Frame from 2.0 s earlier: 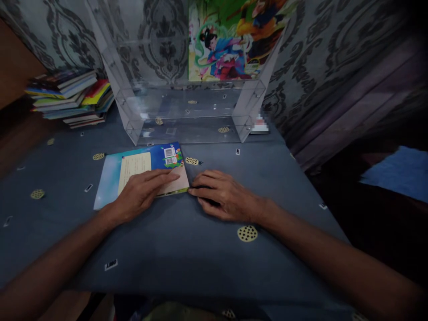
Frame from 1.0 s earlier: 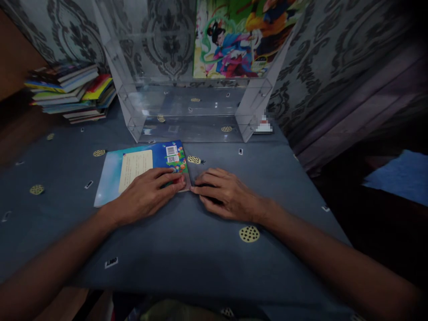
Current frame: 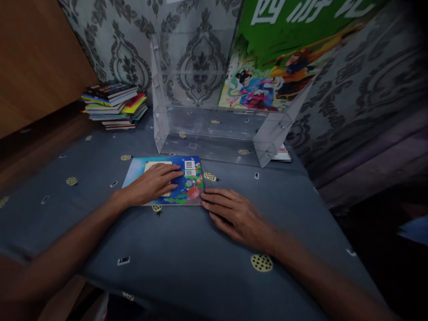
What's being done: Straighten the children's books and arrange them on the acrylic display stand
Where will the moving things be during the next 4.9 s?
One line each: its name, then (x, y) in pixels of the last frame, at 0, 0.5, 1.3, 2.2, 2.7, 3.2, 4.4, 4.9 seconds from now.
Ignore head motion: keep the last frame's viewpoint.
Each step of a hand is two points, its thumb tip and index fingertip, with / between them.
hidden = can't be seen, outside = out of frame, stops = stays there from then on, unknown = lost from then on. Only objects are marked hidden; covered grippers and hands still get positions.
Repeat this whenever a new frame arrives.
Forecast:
blue children's book with cartoon carp: (165, 181) (162, 185) (182, 215) (177, 219) (181, 214) (184, 228) (195, 154) (199, 145)
left hand: (178, 185)/(185, 174) (154, 171)/(157, 164) (177, 288)/(191, 252) (174, 290)/(191, 271) (158, 212)/(163, 194) (154, 211)/(166, 199) (187, 170)/(182, 160) (191, 167)/(185, 154)
right hand: (212, 214)/(198, 207) (211, 210)/(202, 204) (218, 198)/(220, 185) (213, 202)/(221, 186) (215, 202)/(221, 181) (220, 203)/(213, 186) (229, 186)/(223, 183) (226, 188)/(221, 175)

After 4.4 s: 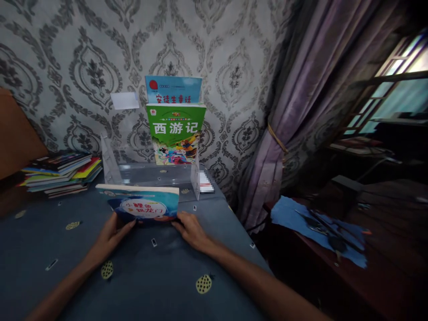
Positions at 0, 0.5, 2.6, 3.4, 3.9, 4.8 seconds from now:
blue children's book with cartoon carp: (142, 204) (145, 195) (173, 150) (174, 121) (172, 118) (176, 125)
left hand: (133, 220)/(132, 211) (138, 216)/(134, 206) (152, 173)/(152, 158) (153, 143)/(154, 135) (153, 142)/(154, 131) (156, 146)/(157, 139)
right hand: (173, 224)/(168, 222) (173, 226)/(167, 216) (188, 180)/(187, 173) (194, 147)/(189, 141) (193, 144)/(189, 137) (192, 146)/(192, 144)

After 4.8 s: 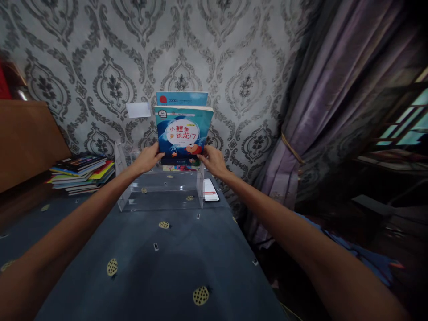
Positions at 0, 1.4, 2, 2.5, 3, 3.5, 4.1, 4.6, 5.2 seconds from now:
blue children's book with cartoon carp: (183, 136) (183, 145) stops
black book with colorful picture grid: (83, 162) (83, 162) (83, 162) (83, 162) (83, 162) (83, 162) (83, 166) (80, 165) (77, 208)
left hand: (163, 153)/(164, 147) (164, 153)/(161, 154) (161, 160)/(161, 156) (131, 212)/(142, 206) (134, 216)/(143, 213) (90, 177)/(92, 172) (89, 174)/(81, 171) (73, 176)/(77, 174) (59, 236)/(72, 227)
right hand: (198, 155)/(198, 152) (199, 160)/(200, 145) (201, 166)/(204, 151) (161, 226)/(148, 226) (137, 239)/(126, 240) stops

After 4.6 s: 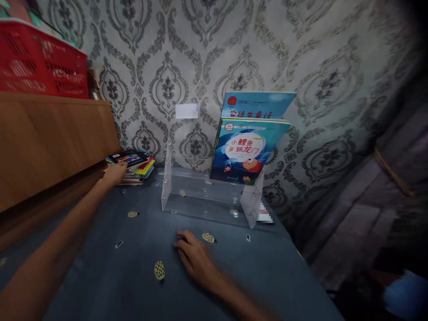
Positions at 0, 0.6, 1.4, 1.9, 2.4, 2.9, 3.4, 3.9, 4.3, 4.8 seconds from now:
black book with colorful picture grid: (130, 160) (125, 200) (130, 225) (136, 268) (186, 285) (202, 278) (204, 275) (203, 275) (202, 275) (193, 275)
left hand: (125, 170)/(127, 168) (112, 225)/(121, 218) (129, 213)/(130, 203) (141, 241)/(147, 224) (184, 252)/(185, 234) (199, 249)/(200, 233) (195, 246)/(196, 232) (195, 247)/(196, 232) (195, 246)/(195, 232) (196, 247)/(198, 233)
right hand: (181, 249)/(173, 249) (180, 249)/(172, 249) (178, 252)/(171, 249) (180, 247)/(172, 240) (194, 247)/(188, 238) (209, 245)/(202, 234) (212, 244)/(206, 233) (211, 244)/(204, 233) (212, 244)/(205, 233) (212, 251)/(208, 239)

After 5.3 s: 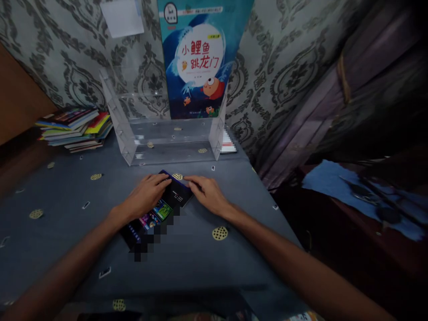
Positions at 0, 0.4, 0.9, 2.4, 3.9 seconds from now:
black book with colorful picture grid: (153, 210) (149, 212) (149, 211) (149, 212) (144, 209)
left hand: (165, 188)/(173, 182) (185, 208)/(178, 195) (178, 203)/(174, 204) (182, 201)/(189, 193) (173, 195)/(185, 187)
right hand: (189, 183)/(181, 179) (191, 181)/(183, 178) (194, 179)/(184, 175) (191, 186)/(181, 183) (181, 206)/(174, 188)

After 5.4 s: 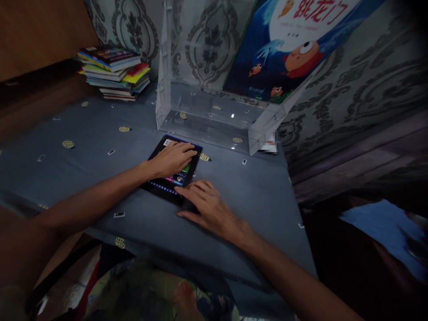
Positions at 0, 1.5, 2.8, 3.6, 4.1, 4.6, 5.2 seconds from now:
black book with colorful picture grid: (173, 168) (174, 168) (172, 168) (169, 169) (171, 172) (173, 176) (185, 192)
left hand: (191, 158)/(197, 154) (184, 195)/(184, 188) (157, 198)/(176, 193) (156, 164)/(163, 156) (159, 170)/(165, 160) (148, 169)/(165, 163) (153, 189)/(174, 183)
right hand: (177, 211)/(173, 190) (196, 188)/(187, 183) (186, 208)/(185, 203) (189, 198)/(183, 186) (186, 201)/(184, 181) (186, 202)/(183, 181) (193, 196)/(192, 174)

